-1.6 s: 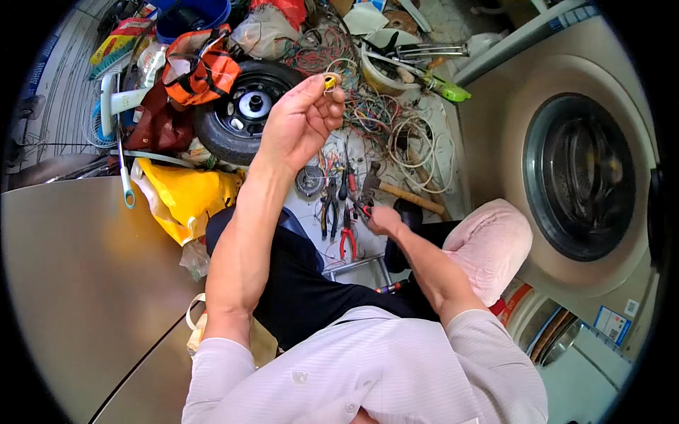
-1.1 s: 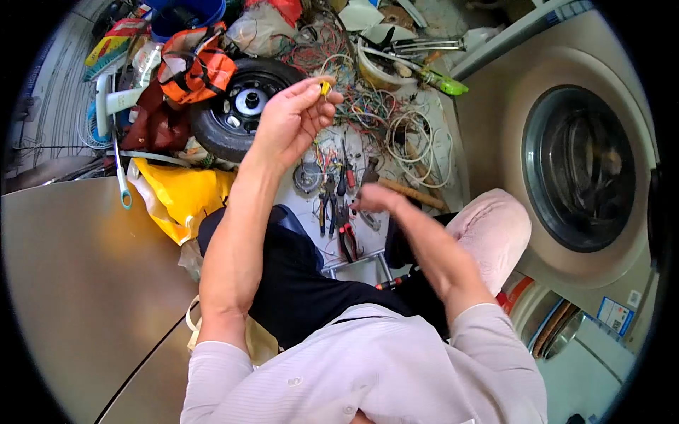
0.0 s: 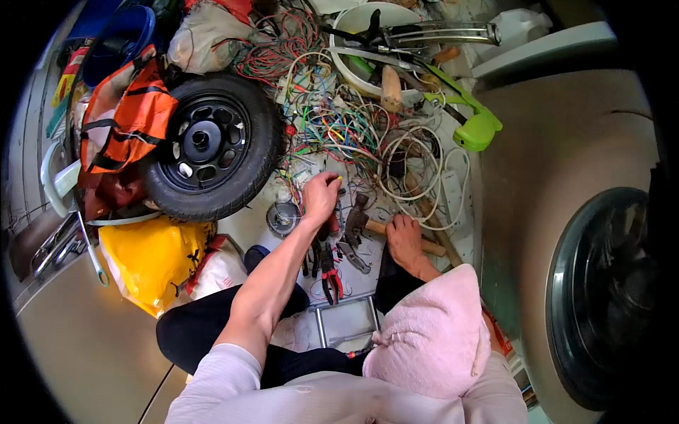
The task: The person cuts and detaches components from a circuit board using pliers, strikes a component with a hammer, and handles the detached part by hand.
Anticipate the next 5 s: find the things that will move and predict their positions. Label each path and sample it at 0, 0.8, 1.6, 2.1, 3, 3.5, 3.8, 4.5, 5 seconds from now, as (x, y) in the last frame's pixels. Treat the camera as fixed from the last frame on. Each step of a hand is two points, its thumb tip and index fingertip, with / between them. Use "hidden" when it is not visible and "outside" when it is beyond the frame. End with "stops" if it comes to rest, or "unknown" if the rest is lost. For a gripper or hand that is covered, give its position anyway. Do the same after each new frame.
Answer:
small yellow electronic component: (338, 179) (325, 181) (328, 179) (330, 178) (334, 176) stops
wooden-handled claw hammer: (380, 228) (371, 211) (356, 196) (389, 194) (381, 202) (368, 188) (367, 193) (371, 198) (374, 191)
left hand: (339, 182)/(337, 179) (325, 183)/(322, 169) (324, 187)/(320, 172) (330, 183)/(328, 170) (334, 174)/(331, 171) (332, 178)/(332, 174) (332, 178)/(332, 173) (334, 177)/(333, 175) (329, 175)/(328, 177)
right hand: (392, 235)/(392, 226) (371, 222)/(380, 217) (360, 210)/(368, 204) (388, 211)/(395, 207) (380, 218)/(389, 215) (367, 206)/(376, 201) (368, 207)/(376, 202) (373, 209)/(381, 203) (374, 206)/(385, 204)

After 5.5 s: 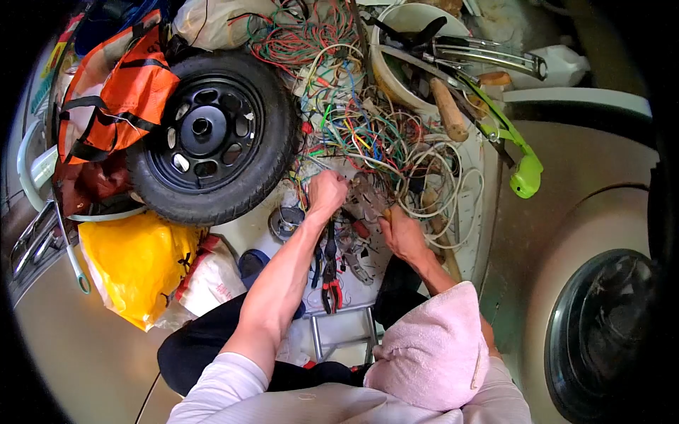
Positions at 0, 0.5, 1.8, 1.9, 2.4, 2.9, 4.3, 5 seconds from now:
small yellow electronic component: hidden hidden (349, 186) (347, 187) (351, 185) (356, 182) outside (302, 401)
wooden-handled claw hammer: (378, 207) (386, 197) (384, 209) (382, 211) (377, 209) (392, 213) (393, 257) (393, 257)
left hand: (344, 181)/(342, 180) (346, 183)/(343, 182) (343, 190)/(343, 186) (343, 190)/(343, 187) (344, 188)/(343, 185) (350, 189)/(353, 193) outside (293, 399)/(316, 391)
right hand: (383, 221)/(392, 215) (385, 217)/(393, 214) (388, 228)/(396, 222) (385, 229)/(392, 222) (382, 225)/(391, 220) (393, 228)/(401, 224) (358, 423)/outside (297, 404)/(294, 408)

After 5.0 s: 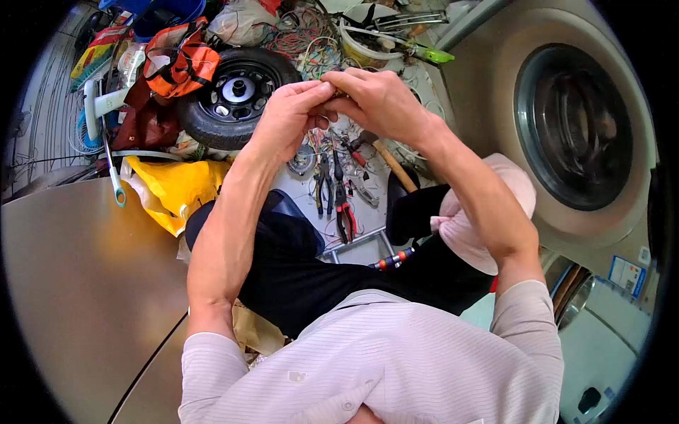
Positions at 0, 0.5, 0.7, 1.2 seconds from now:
small yellow electronic component: (333, 93) (316, 57) (311, 61) (301, 56)
left hand: (328, 85)/(340, 93) (308, 57)/(326, 61) (302, 62)/(318, 62) (295, 63)/(308, 59)
right hand: (331, 103)/(330, 82) (343, 212)/(351, 212) (345, 215)/(351, 218) (342, 203)/(341, 202)

